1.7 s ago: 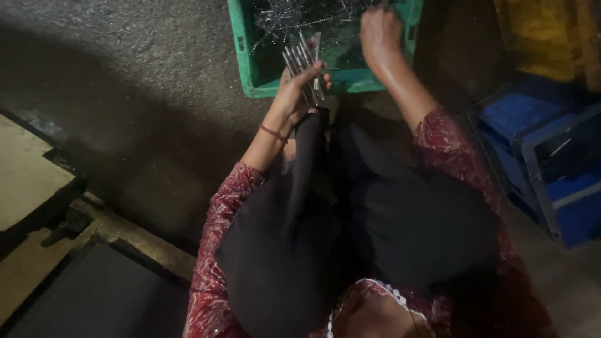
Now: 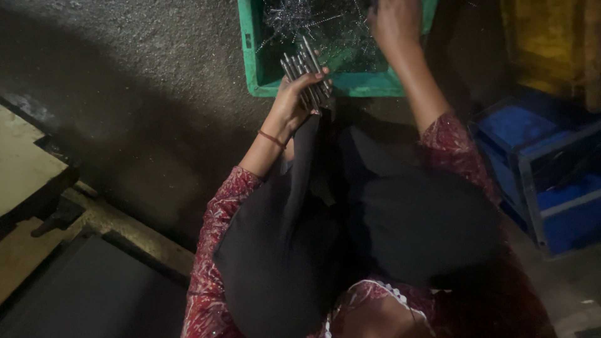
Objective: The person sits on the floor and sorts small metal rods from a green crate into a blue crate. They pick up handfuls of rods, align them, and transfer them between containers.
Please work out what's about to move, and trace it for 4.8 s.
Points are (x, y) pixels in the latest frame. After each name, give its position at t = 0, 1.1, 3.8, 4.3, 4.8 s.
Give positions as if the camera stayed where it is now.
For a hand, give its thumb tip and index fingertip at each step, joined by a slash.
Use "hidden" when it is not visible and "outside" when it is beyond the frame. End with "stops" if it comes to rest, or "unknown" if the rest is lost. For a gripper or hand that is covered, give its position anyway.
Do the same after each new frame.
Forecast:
left hand: (320, 76)/(318, 52) (318, 78)/(317, 55) (310, 81)/(307, 58) (309, 80)/(308, 57) (311, 70)/(312, 51)
right hand: (374, 14)/outside (376, 33)/(384, 38) unknown

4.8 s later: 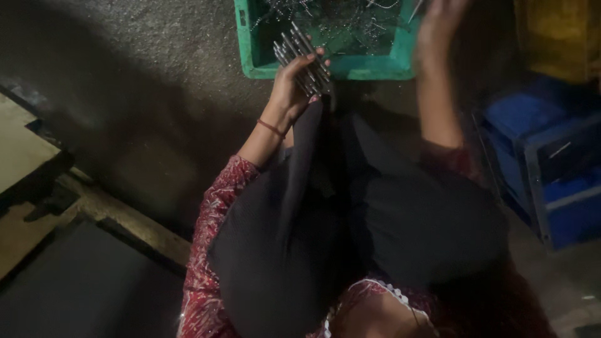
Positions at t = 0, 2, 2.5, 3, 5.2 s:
left hand: (310, 55)/(312, 36) (304, 62)/(303, 48) (306, 60)/(304, 47) (306, 57)/(306, 45) (303, 57)/(304, 33)

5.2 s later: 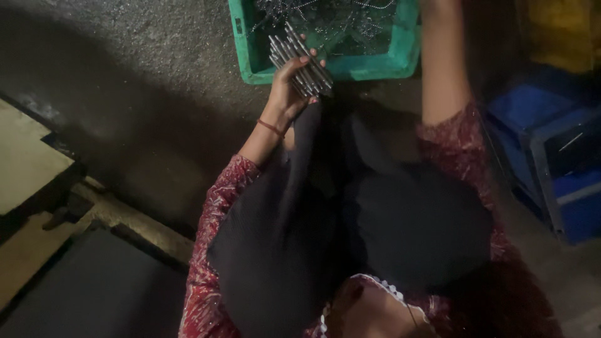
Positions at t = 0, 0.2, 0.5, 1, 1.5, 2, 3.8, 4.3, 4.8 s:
bundle of metal rods: (300, 62) (300, 58) (305, 57) (317, 11) (366, 13) (495, 102) hidden hidden hidden
bundle of metal rods: hidden hidden hidden hidden hidden hidden hidden (331, 49) (315, 54)
left hand: (304, 59)/(304, 35) (306, 55)/(305, 31) (312, 52)/(313, 34) (338, 11)/outside (386, 25)/outside (325, 17)/(338, 4) (298, 25)/(325, 42) (317, 18)/(332, 30) (308, 20)/(307, 47)

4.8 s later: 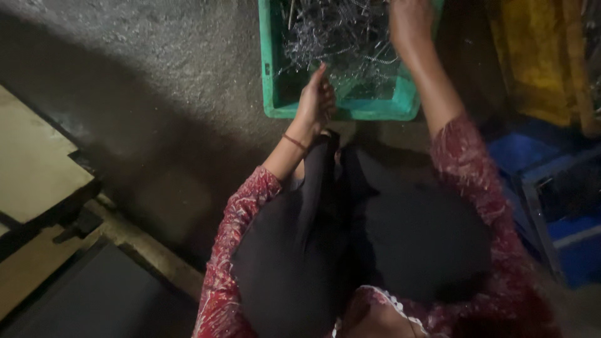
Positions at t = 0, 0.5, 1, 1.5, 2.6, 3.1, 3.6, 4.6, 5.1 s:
bundle of metal rods: (326, 96) (337, 88) (324, 93) (326, 96) (328, 79) (324, 86) (320, 87) (320, 91) (428, 100)
left hand: (321, 67)/(319, 89) (331, 57)/(343, 70) (316, 55)/(316, 76) (323, 60)/(326, 78) (331, 60)/(335, 69) (332, 77)/(334, 68) (315, 66)/(326, 62) (311, 65)/(324, 68) (392, 72)/(403, 58)

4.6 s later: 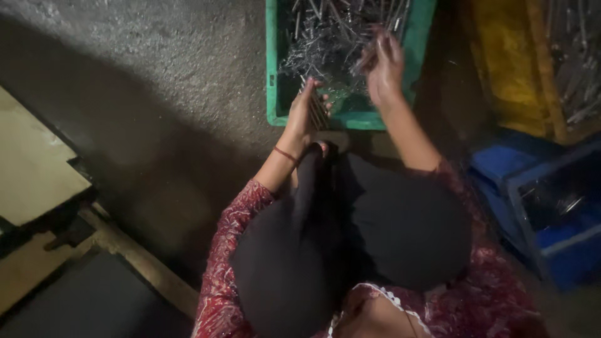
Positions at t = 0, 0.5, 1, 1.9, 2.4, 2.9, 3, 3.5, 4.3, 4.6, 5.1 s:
bundle of metal rods: (316, 106) (417, 116) hidden hidden hidden hidden hidden hidden hidden hidden hidden
left hand: (309, 82)/(321, 86) (385, 87)/(394, 76) (514, 225)/(552, 183) (573, 271)/outside outside (463, 173)/(493, 135) (391, 110)/(413, 74) (365, 78)/(388, 48) (298, 41)/(309, 36) (318, 53)/(328, 47) (314, 45)/(343, 53)
right hand: (376, 40)/(369, 33) (437, 104)/(427, 103) (556, 173)/(540, 153) (513, 169)/(506, 155) (514, 132)/(505, 120) (495, 68)/(484, 56) (485, 60)/(474, 49) (366, 59)/(360, 50) (384, 23)/(382, 25) (384, 12)/(384, 15) (353, 26)/(351, 29)

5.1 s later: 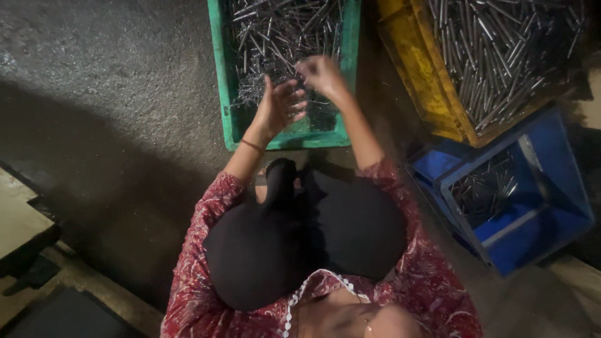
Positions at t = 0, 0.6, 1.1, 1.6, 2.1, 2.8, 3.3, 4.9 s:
left hand: (267, 77)/(296, 82) (276, 83)/(284, 89) (284, 90)/(290, 96) (276, 79)/(290, 77) (279, 83)/(286, 85) (285, 88)/(292, 91) (274, 83)/(289, 99) (293, 109)/(293, 108)
right hand: (300, 59)/(299, 61) (320, 45)/(325, 32) (314, 45)/(323, 40) (305, 53)/(312, 32) (320, 29)/outside (333, 44)/(327, 50) (299, 83)/(295, 86) unknown

